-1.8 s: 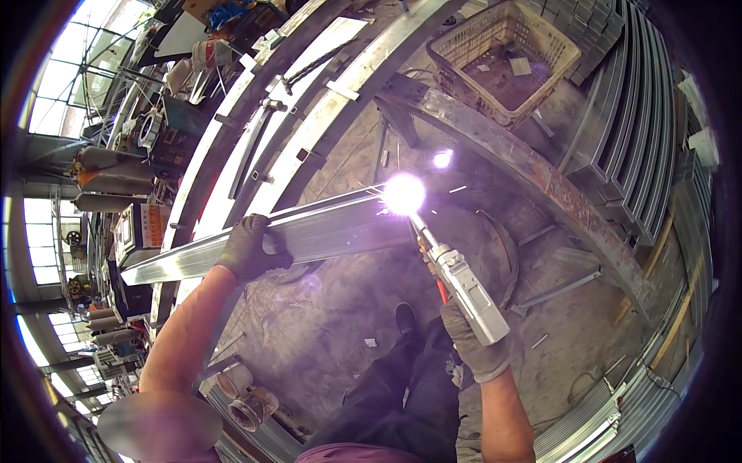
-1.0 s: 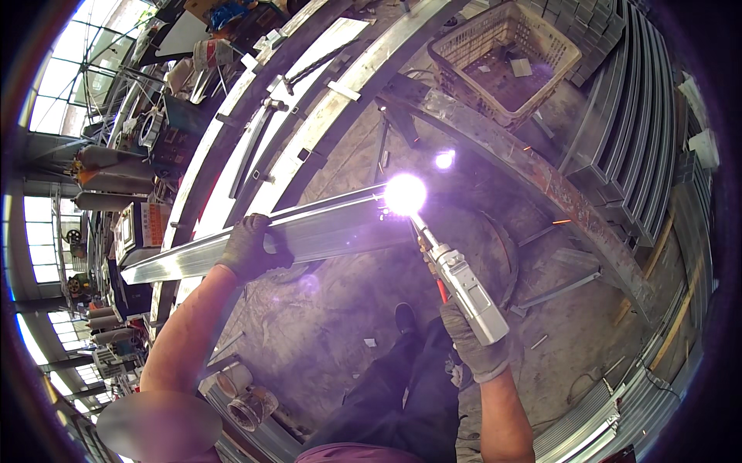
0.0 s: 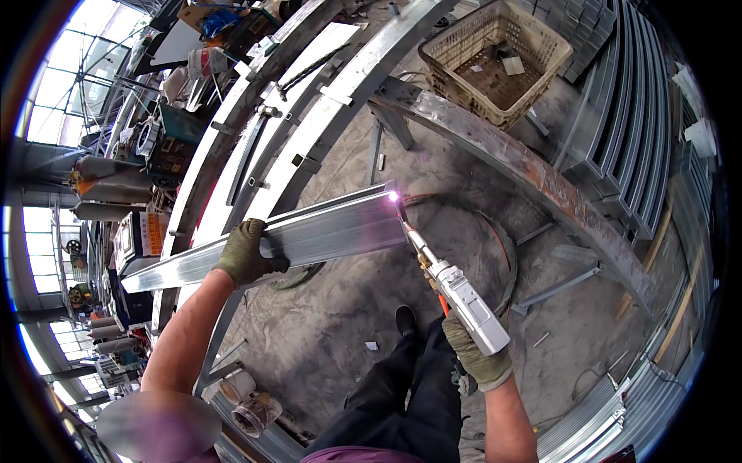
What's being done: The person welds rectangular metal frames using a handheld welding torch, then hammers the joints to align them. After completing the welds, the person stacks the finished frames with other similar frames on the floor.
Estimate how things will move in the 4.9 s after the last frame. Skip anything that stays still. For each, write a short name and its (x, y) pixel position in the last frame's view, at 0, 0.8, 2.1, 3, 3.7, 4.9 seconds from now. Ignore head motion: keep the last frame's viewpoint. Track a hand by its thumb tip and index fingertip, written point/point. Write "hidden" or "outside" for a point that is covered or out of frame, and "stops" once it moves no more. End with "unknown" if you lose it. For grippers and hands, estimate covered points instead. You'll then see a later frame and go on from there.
long rectangular metal frame: (267, 242) (268, 242) (267, 243) (266, 242) (270, 244) (264, 261)
handheld welding torch: (465, 303) (462, 300) (463, 301) (461, 303) (493, 316) (504, 337)
left hand: (284, 269)/(264, 228) (285, 269)/(264, 228) (283, 268)/(263, 227) (285, 270)/(263, 226) (286, 269)/(265, 232) (302, 262)/(307, 235)
right hand: (457, 326)/(451, 313) (457, 323)/(448, 308) (447, 327)/(450, 311) (444, 327)/(445, 314) (471, 338)/(472, 329) (486, 356)/(491, 344)

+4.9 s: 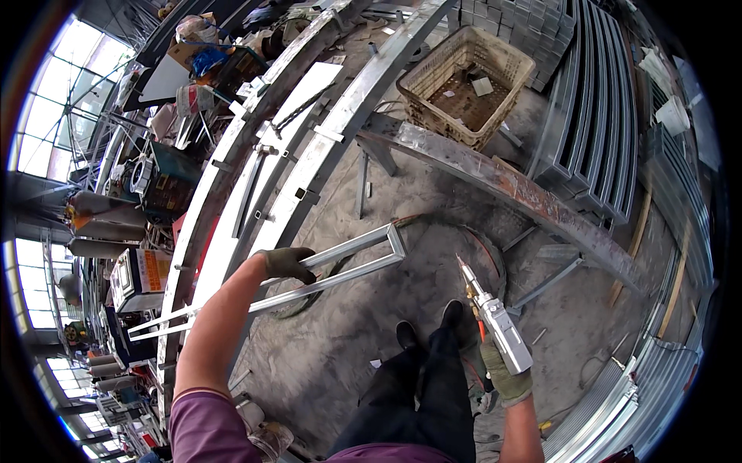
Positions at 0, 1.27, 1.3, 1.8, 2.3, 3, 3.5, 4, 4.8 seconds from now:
long rectangular metal frame: (269, 289) (263, 293) (264, 296) (258, 304) (258, 304) (258, 304) (258, 304) (275, 311) (263, 297)
handheld welding torch: (499, 326) (476, 320) (476, 323) (474, 304) (306, 318) (275, 279) (265, 285) (239, 274) (235, 272)
metal-handled hammer: (249, 189) (249, 189) (249, 189) (249, 189) (249, 189) (258, 192) (267, 185) (385, 192) (478, 289)
left hand: (312, 284)/(312, 261) (315, 282)/(292, 249) (316, 283)/(292, 249) (382, 343)/(359, 301) (374, 343)/(366, 330) (307, 292)/(308, 295) (306, 296)/(303, 295) (281, 284)/(286, 287) (265, 277)/(269, 282)
right hand: (486, 344)/(488, 335) (461, 339)/(468, 327) (461, 339)/(468, 327) (452, 328)/(460, 315) (343, 340)/(328, 308) (251, 195)/(277, 191) (272, 173)/(284, 181) (392, 202)/(396, 221) (476, 274)/(464, 291)

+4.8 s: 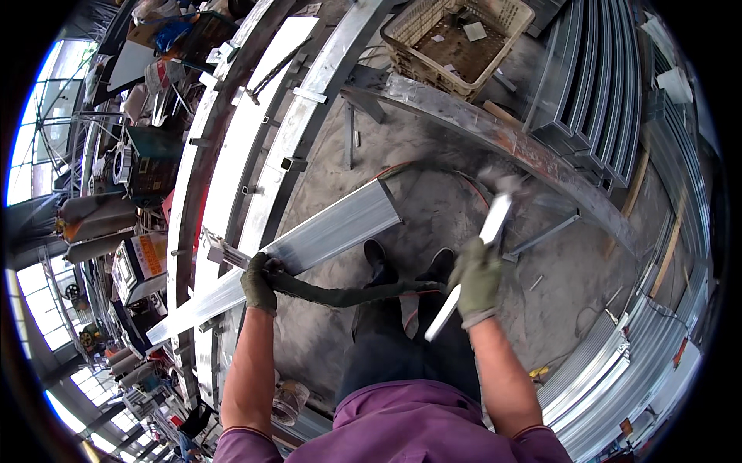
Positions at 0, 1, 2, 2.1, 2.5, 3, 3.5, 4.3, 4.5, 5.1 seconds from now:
long rectangular metal frame: (261, 266) (261, 269) (263, 274) (268, 274) (274, 277) (273, 291) (277, 292) (277, 292) (277, 292) (274, 263)
handheld welding torch: (230, 255) (229, 256) (230, 255) (231, 254) (229, 253) (248, 252) (268, 249) (255, 246) (287, 245) (491, 249)
metal-handled hammer: (475, 257) (444, 276) (442, 231) (450, 223) (422, 225) (381, 206) (248, 145) (231, 166) stops
left hand: (259, 254)/(265, 257) (261, 255)/(266, 257) (264, 257)/(271, 262) (265, 257)/(272, 262) (270, 258)/(276, 261) (289, 259)/(295, 262) (301, 261)/(304, 261) (306, 270)/(306, 262) (338, 293)/(335, 267) (330, 255)/(310, 226)
right hand: (473, 239)/(461, 254) (435, 265)/(439, 281) (425, 226)/(437, 242) (429, 219)/(441, 235) (424, 237)/(439, 238) (399, 226)/(411, 212) (251, 141)/(260, 120) (268, 282)/(266, 248) (286, 277)/(283, 250) (465, 285)/(472, 269)

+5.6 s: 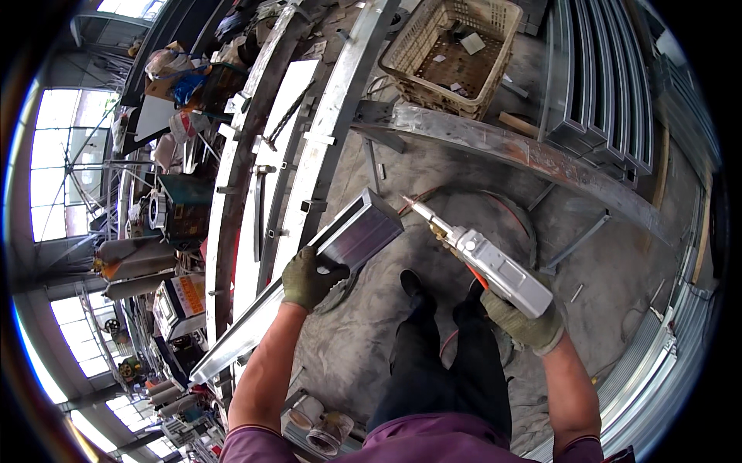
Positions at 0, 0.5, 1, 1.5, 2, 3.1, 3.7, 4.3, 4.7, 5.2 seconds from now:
long rectangular metal frame: (290, 284) (284, 288) (283, 294) stops
handheld welding torch: (494, 266) (465, 238) (462, 235) (460, 233) (461, 234) (462, 235) (463, 236) (466, 238) (467, 240) (470, 242)
right hand: (486, 300)/(486, 280) (461, 270)/(460, 251) (457, 266)/(454, 247) (458, 265)/(454, 245) (459, 266)/(454, 244) (459, 264)/(453, 246) (460, 265)/(455, 247) (463, 266)/(458, 250) stops

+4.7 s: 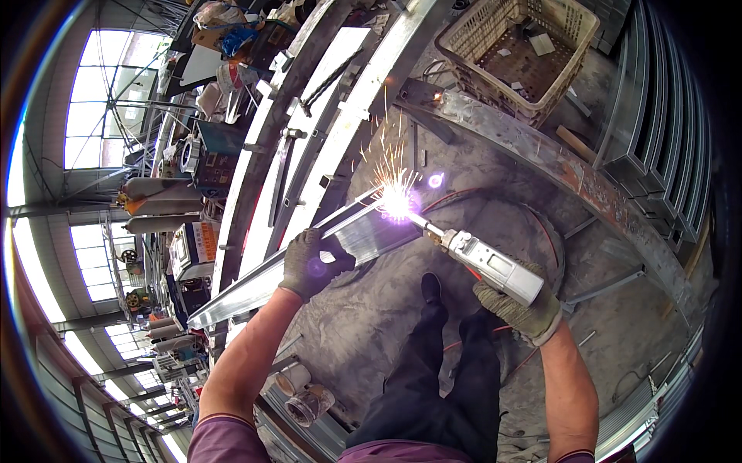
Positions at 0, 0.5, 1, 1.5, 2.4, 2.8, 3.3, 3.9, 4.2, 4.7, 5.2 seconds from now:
handheld welding torch: (489, 264) (492, 267) (494, 269) (496, 271) (498, 275) (499, 276) (502, 278) (502, 281) stops

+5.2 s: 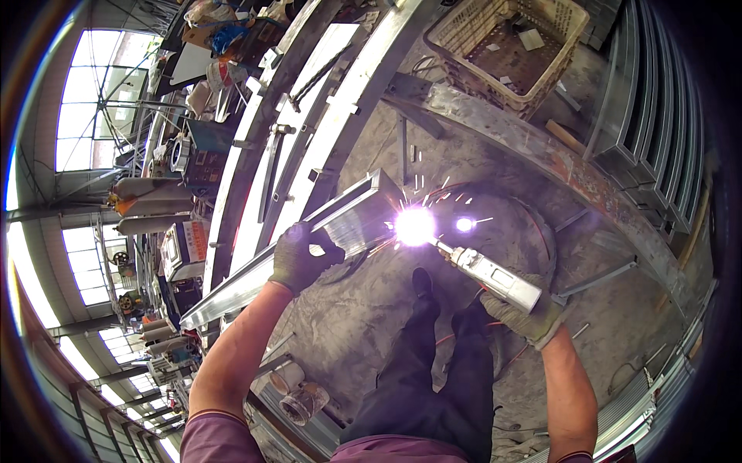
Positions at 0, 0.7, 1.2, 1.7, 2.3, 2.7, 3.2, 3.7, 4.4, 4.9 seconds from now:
long rectangular metal frame: (290, 257) (289, 247) (286, 262) (284, 265) (291, 267) (288, 270) (293, 272) (285, 269) (262, 280) (242, 295)
handheld welding torch: (495, 277) (482, 319) (488, 323) (508, 313) (621, 180) (604, 101) (587, 119) (572, 112) (581, 101) hidden
left hand: (342, 254)/(319, 241) (335, 253)/(311, 226) (347, 257)/(321, 238) (363, 258)/(339, 238) (362, 265)/(344, 248) (350, 279)/(334, 268) (343, 289)/(333, 279) (342, 284)/(334, 275) (359, 272)/(350, 259) (280, 299)/(281, 290)
right hand: (485, 303)/(486, 283) (477, 335)/(487, 325) (483, 336)/(493, 321) (498, 327)/(513, 312) (593, 196)/(602, 192) (593, 115)/(602, 126) (581, 154)/(590, 161) (582, 169)/(590, 163) (564, 192)/(564, 189) (325, 278)/(340, 283)

